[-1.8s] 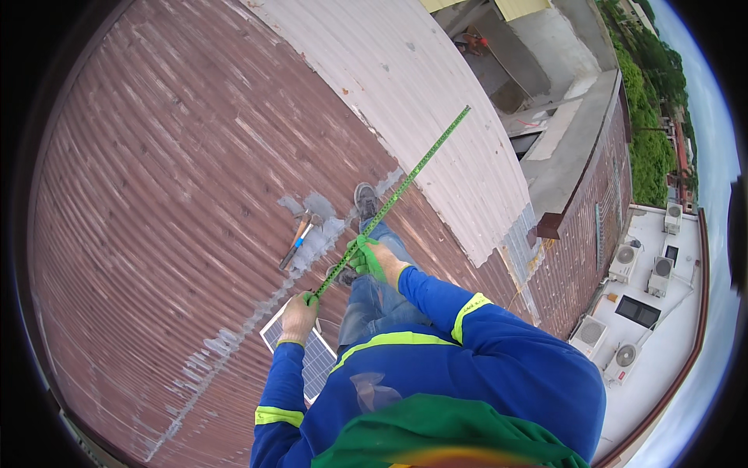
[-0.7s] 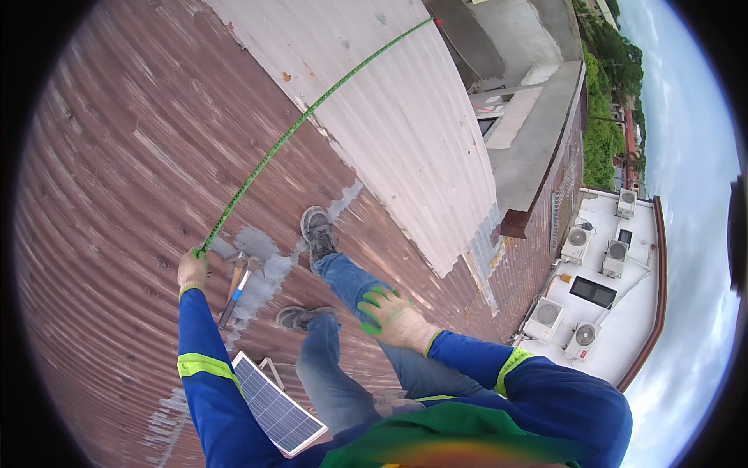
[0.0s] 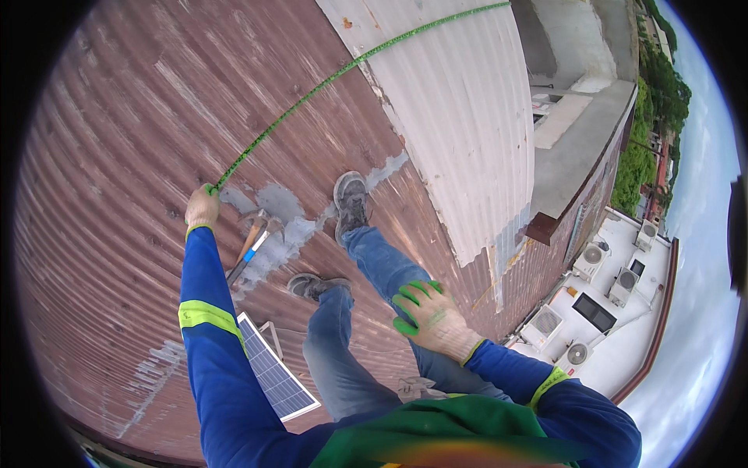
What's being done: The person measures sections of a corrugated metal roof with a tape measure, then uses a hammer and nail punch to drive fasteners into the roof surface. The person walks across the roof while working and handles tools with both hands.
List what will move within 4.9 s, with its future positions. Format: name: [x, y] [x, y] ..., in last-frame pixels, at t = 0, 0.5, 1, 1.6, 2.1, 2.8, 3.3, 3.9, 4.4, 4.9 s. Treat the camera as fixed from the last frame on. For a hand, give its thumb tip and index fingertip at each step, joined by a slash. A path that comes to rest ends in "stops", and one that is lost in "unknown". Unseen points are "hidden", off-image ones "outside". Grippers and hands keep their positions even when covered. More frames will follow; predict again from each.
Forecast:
green tape measure: [212, 191] [212, 191] [217, 205] [191, 336] [193, 352] [250, 434] outside outside [269, 453] [356, 424]
left hand: [215, 191]/[212, 189] [215, 190]/[213, 190] [221, 207]/[220, 207] [194, 337]/[194, 334] [197, 355]/[196, 352] [255, 434]/[254, 435] outside/[300, 467] outside/[255, 466] [285, 449]/[259, 430] [377, 423]/[340, 393]
right hand: [399, 323]/[399, 298] [400, 323]/[400, 298] [400, 320]/[400, 296] [390, 322]/[389, 298] [383, 322]/[384, 297] [362, 322]/[364, 296] [365, 280]/[359, 283] [500, 251]/[495, 255] [560, 264]/[548, 246] [475, 414]/[446, 399]

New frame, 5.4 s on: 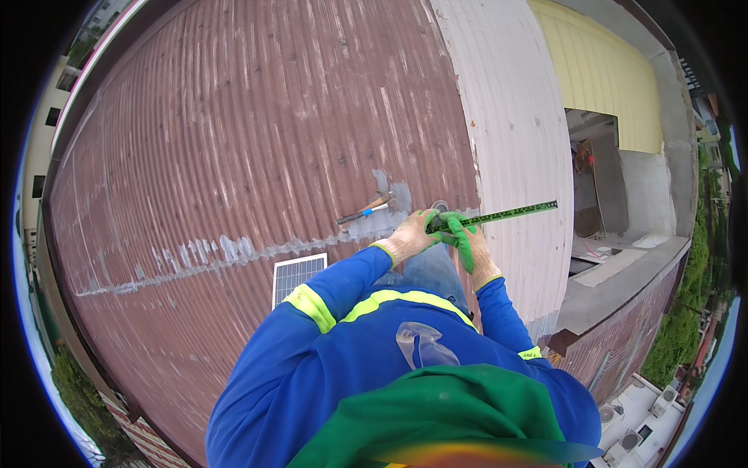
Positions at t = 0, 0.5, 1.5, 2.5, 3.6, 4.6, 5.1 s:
green tape measure: [434, 225] [453, 229] [465, 293] [463, 298] [464, 297] [480, 323] [480, 323]
left hand: [439, 239]/[434, 211] [454, 241]/[448, 213] [442, 299]/[449, 290] [452, 289]/[450, 285] [451, 289]/[450, 285] [420, 274]/[415, 267] [382, 269]/[378, 264]
right hand: [455, 217]/[447, 214] [465, 228]/[453, 220] [464, 298]/[463, 287] [466, 298]/[467, 284] [471, 280]/[464, 280] [482, 294]/[488, 275] [449, 319]/[446, 320]

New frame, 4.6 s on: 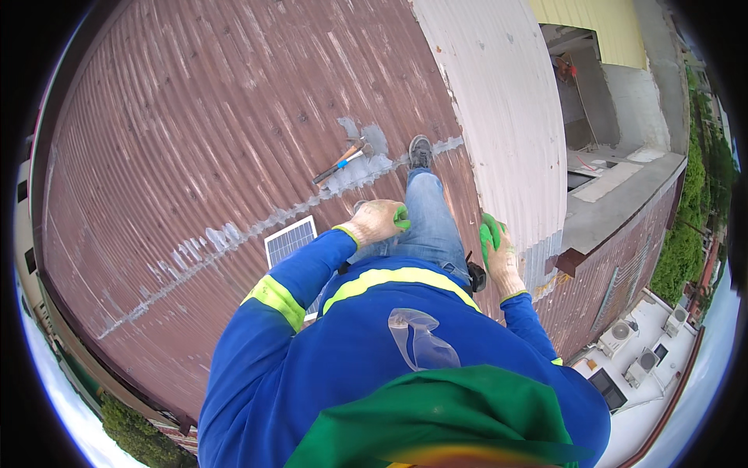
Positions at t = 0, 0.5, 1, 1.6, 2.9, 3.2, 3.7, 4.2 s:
steel claw hammer with blue and black grip: [341, 165] [341, 165] [345, 170] [400, 203] [431, 205] [412, 197] [394, 194] [340, 197]
wooden-handled claw hammer: [344, 157] [344, 157] [348, 161] [399, 216] [328, 229] [347, 220] [397, 218] [383, 211]
left hand: [405, 228]/[399, 221] [368, 226]/[363, 220] [344, 178]/[339, 171] [410, 217]/[401, 213] [337, 233]/[345, 233] [361, 229]/[361, 230] [390, 219]/[392, 220] [344, 186]/[350, 189]
right hand: [477, 239]/[481, 217] [447, 270]/[444, 270] [395, 218]/[395, 214] [393, 190]/[397, 192] [425, 218]/[431, 205] [406, 210]/[413, 192] [388, 201]/[390, 207] [379, 197]/[375, 199]

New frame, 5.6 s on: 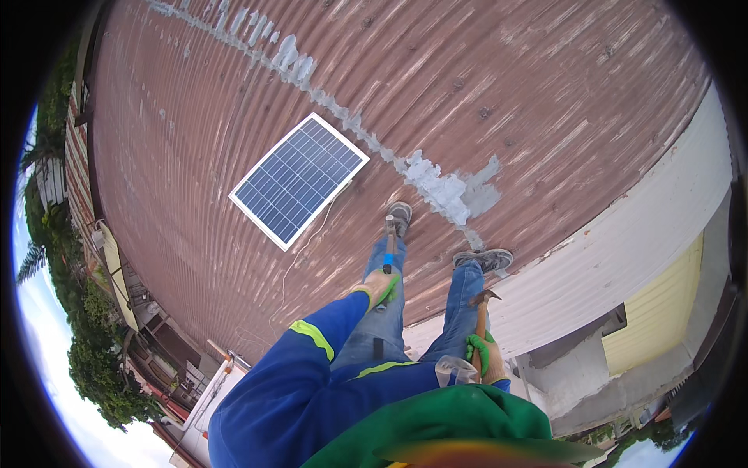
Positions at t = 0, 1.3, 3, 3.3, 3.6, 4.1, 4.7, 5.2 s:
steel claw hammer with blue and black grip: [388, 259] [528, 201] stops
wooden-handled claw hammer: [479, 335] [497, 300] [575, 225] [570, 217] [582, 220] [568, 214] [582, 207] [582, 212]
left hand: [399, 276]/[394, 284] [521, 217]/[512, 207] [521, 220]/[512, 212] stops
right hand: [472, 337]/[472, 332] [482, 310]/[480, 307] [564, 237]/[557, 238] [566, 227]/[557, 232] [576, 227]/[567, 227] [568, 219]/[560, 225] [575, 216]/[568, 218] [569, 219]/[560, 223]

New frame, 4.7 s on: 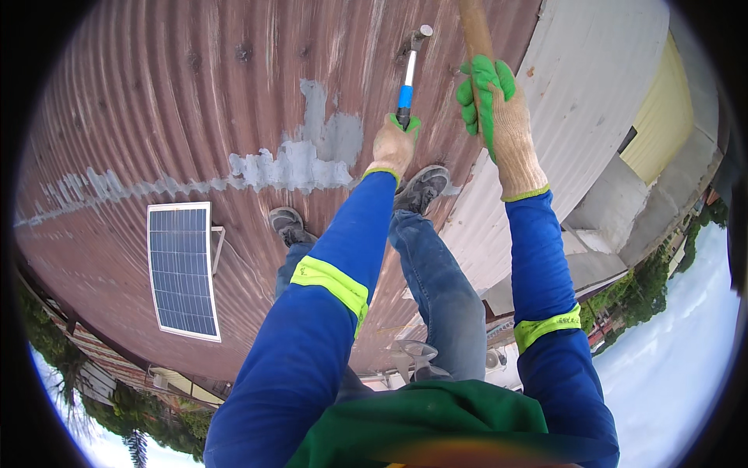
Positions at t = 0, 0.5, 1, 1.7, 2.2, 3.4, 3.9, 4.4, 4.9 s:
steel claw hammer with blue and black grip: [406, 97] [405, 98] [403, 99] [375, 78] [368, 62] [350, 59] [400, 71] [456, 109] [389, 183]
wooden-handled claw hammer: [479, 47] [487, 56] [468, 79] [453, 155] [430, 148] [465, 84] [461, 82] [463, 95] [442, 120]
left hand: [417, 122]/[398, 126] [417, 123]/[398, 126] [414, 128]/[400, 132] [357, 108]/[344, 106] [330, 76]/[314, 66] [318, 79]/[299, 74] [356, 97]/[326, 93] [440, 146]/[421, 153] [353, 239]/[382, 247]
right hand: [475, 73]/[468, 84] [469, 85]/[460, 100] [467, 104]/[462, 117] [439, 172]/[436, 179] [416, 176]/[438, 166] [488, 105]/[484, 82] [478, 100]/[483, 86] [475, 115]/[481, 102] [421, 148]/[424, 135]

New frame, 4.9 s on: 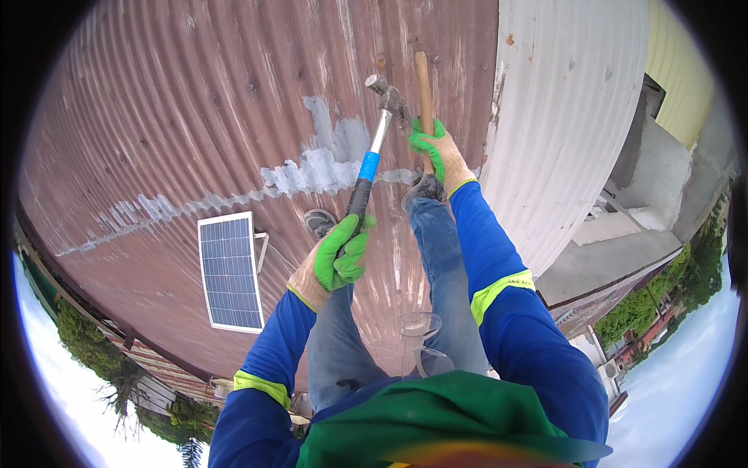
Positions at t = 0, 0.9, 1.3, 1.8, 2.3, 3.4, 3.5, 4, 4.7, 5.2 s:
steel claw hammer with blue and black grip: [369, 166] [310, 185] [292, 115] [311, 95] [313, 94] [312, 97] [311, 97] [307, 95] [305, 101] [266, 95]
wooden-handled claw hammer: [425, 105] [430, 131] [450, 131] [428, 138] [369, 100] [335, 32] [322, 64] [311, 59] [324, 59] [355, 90]
left hand: [344, 217]/[371, 222] [317, 226]/[331, 228] [304, 151]/[305, 155] [323, 130]/[322, 132] [333, 124]/[334, 129] [331, 125]/[332, 131] [330, 125]/[332, 131] [327, 122]/[331, 131] [323, 128]/[326, 137] [249, 122]/[239, 128]
right hand: [410, 134]/[415, 123] [425, 161]/[437, 151] [443, 166]/[450, 155] [420, 174]/[423, 171] [375, 136]/[381, 131] [327, 69]/[339, 79] [324, 75]/[341, 88] [319, 71]/[334, 82] [327, 72]/[342, 83] [358, 101]/[372, 108]

